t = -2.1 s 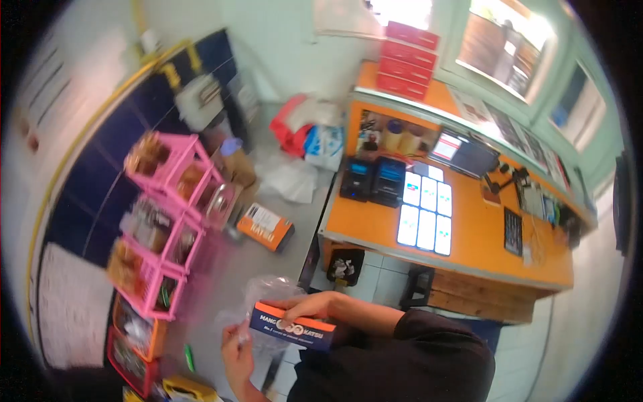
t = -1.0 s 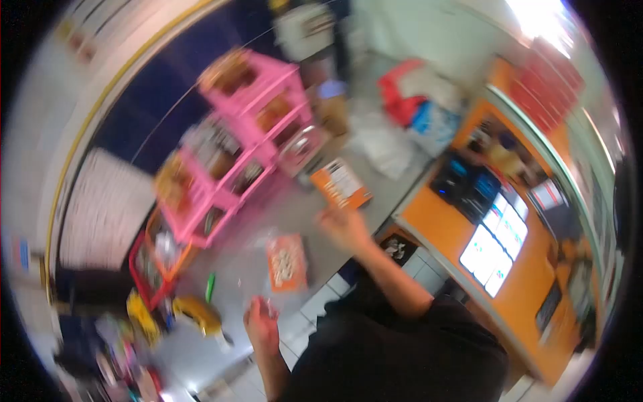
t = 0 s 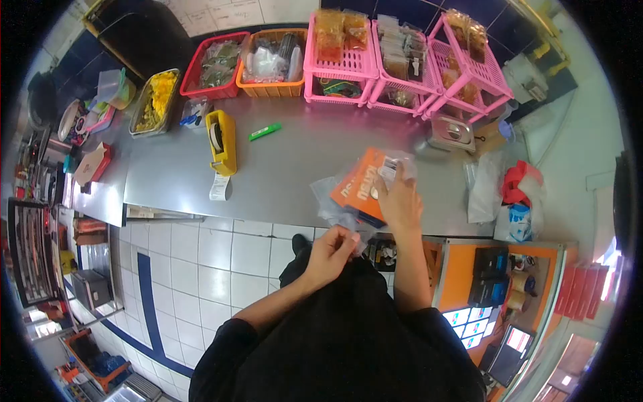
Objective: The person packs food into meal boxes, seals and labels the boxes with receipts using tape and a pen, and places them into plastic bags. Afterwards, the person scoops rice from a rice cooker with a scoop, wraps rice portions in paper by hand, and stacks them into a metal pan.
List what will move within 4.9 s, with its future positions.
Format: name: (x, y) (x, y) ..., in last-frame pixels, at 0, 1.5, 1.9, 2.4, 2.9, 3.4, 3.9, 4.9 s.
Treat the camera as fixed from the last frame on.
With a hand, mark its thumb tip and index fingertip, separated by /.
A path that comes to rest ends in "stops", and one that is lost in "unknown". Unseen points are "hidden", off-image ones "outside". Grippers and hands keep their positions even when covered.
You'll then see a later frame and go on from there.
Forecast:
orange and blue meal box with receipt: (378, 184) (359, 183) stops
clear plastic bag: (352, 201) (368, 199) (368, 199) (368, 199) (368, 199) (368, 199) (368, 199) (343, 191)
wrapped black plastic cutlery: hidden hidden hidden hidden hidden (277, 33) (243, 25) (399, 213)
left hand: (353, 234)/(351, 239) (246, 137)/(256, 147) (191, 150)/(198, 150) (156, 135)/(161, 139) (158, 129)/(164, 132) (159, 136)/(165, 138) (197, 70)/(194, 63) (387, 207)/(397, 198)
right hand: (372, 195)/(395, 176) (450, 95)/(444, 104) (257, 39)/(259, 39) (269, 38)/(280, 36) (262, 43)/(275, 40) (269, 38)/(278, 32) (235, 12)/(235, 23) (429, 187)/(439, 177)

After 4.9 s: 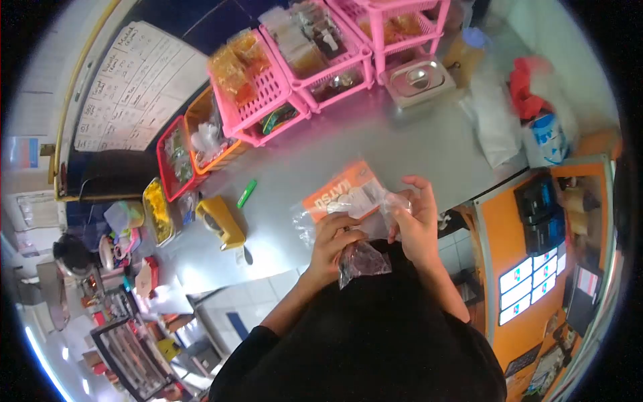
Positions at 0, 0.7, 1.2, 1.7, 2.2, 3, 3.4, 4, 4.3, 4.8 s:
orange and blue meal box: hidden hidden hidden hidden hidden hidden (329, 226) (284, 263) hidden hidden
orange and blue meal box with receipt: (344, 196) (344, 196) (344, 196) (344, 196) (344, 196) (344, 196) (366, 191) (311, 228) (313, 202) (305, 201)
clear plastic bag: (344, 206) (345, 212) (353, 211) (354, 203) (347, 192) (356, 191) (389, 180) (382, 194) (379, 188) (370, 203)
wrapped black plastic cutlery: (360, 256) (365, 225) (357, 230) (327, 237) hidden hidden hidden hidden hidden hidden
left hand: (357, 241)/(361, 230) (372, 237)/(370, 225) (350, 250)/(348, 238) (279, 266)/(273, 259) (303, 235)/(286, 214) (343, 202)/(337, 191) (326, 284)/(327, 256) (287, 243)/(306, 237) (181, 217)/(186, 215) (178, 209)/(178, 209)
right hand: (389, 204)/(402, 180) (371, 225)/(366, 197) (376, 225)/(373, 191) (369, 192)/(373, 165) (306, 226)/(300, 190) (332, 225)/(339, 192) (378, 158)/(372, 152) (277, 214)/(269, 182) (299, 214)/(290, 186) (298, 204)/(302, 185)

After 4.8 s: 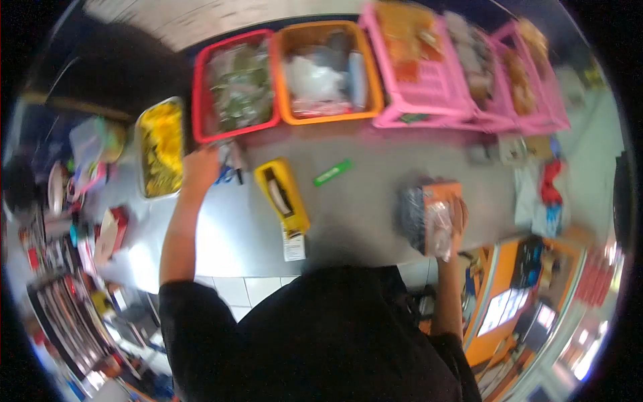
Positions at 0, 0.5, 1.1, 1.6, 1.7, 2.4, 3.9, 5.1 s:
orange and blue meal box with receipt: (440, 216) (445, 214) (445, 214) (445, 214) (445, 214) (445, 214) (501, 230) (575, 347)
clear plastic bag: (432, 219) (441, 223) (450, 216) (451, 216) (451, 216) (454, 215) (494, 230) (573, 345)
thin white bag tie: hidden (359, 190) (441, 229) (446, 230) (446, 230) (447, 228) hidden hidden
left hand: (212, 158)/(211, 157) (398, 208)/(398, 199) (438, 234)/(439, 226) (442, 233)/(442, 230) (442, 232)/(443, 230) (448, 234)/(445, 232) (229, 159)/(233, 160) (512, 302)/(512, 294)
right hand: (436, 217)/(446, 201) (446, 238)/(448, 232) (451, 235)/(457, 230) (453, 222)/(446, 224) (452, 223)/(445, 225) (454, 224)/(447, 226) (491, 242)/(498, 231) unknown

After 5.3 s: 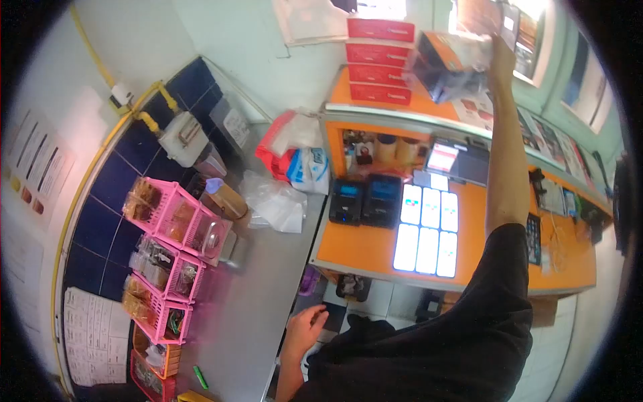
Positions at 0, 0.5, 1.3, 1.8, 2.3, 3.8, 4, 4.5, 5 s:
orange and blue meal box: (434, 82) (451, 101) hidden hidden hidden hidden hidden hidden hidden
orange and blue meal box with receipt: (448, 56) (451, 71) hidden hidden hidden hidden hidden hidden hidden
clear plastic bag: (450, 64) (454, 77) hidden hidden hidden hidden hidden hidden hidden
left hand: (325, 314)/(321, 307) (324, 341)/(321, 339) outside unknown
right hand: (496, 39)/(490, 35) (479, 43)/(474, 45) (302, 387)/(292, 383) outside outside unknown

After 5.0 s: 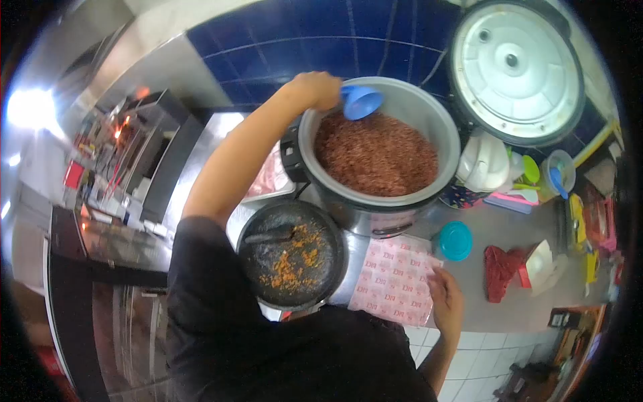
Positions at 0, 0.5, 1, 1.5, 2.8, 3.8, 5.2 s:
blue rice scoop: (358, 100) (398, 161) (389, 147) (414, 139) (375, 145) (398, 283) (393, 280)
portion of red rice: hidden hidden hidden hidden (400, 141) (409, 279) (404, 279)
left hand: (338, 99)/(330, 92) (384, 155)/(378, 146) (381, 153)/(374, 151) (404, 134)/(397, 130) (370, 139)/(360, 158) (393, 307)/(397, 291) (384, 304)/(395, 286)
right hand: (431, 283)/(437, 266) (409, 240)/(437, 202) (413, 242)/(437, 200) (411, 244)/(434, 201) (425, 262)/(433, 235) (409, 324)/(412, 312) (405, 322)/(404, 318)

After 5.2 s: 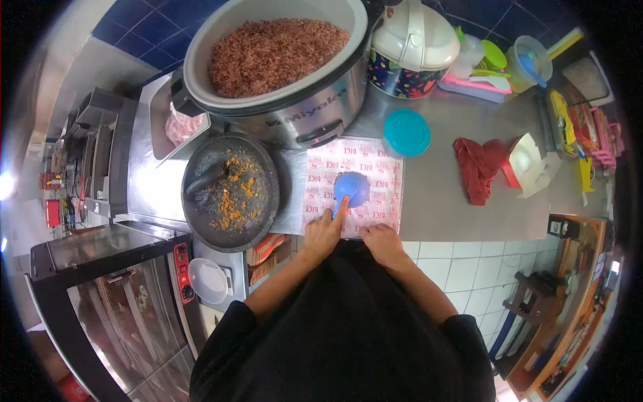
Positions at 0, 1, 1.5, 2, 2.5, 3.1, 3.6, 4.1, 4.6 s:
blue rice scoop: (350, 192) (299, 29) stops
portion of red rice: (352, 188) (343, 194) (343, 194) (343, 194) (343, 194) (349, 205) (355, 200) (348, 200) hidden
left hand: (338, 221)/(344, 198) (337, 236)/(339, 221) (326, 224)/(327, 215) (317, 219)/(322, 211) (309, 214)/(308, 208) (363, 208)/(349, 174) (366, 203)/(352, 168) (339, 187)/(344, 181) (339, 216)/(346, 206)
right hand: (369, 239)/(367, 234) (368, 227)/(369, 220) (370, 225)/(373, 223) (373, 225)/(374, 221) (382, 215)/(383, 219) (381, 218)/(391, 226) (375, 177)/(388, 159) (340, 233)/(343, 219) (388, 206)/(398, 189)

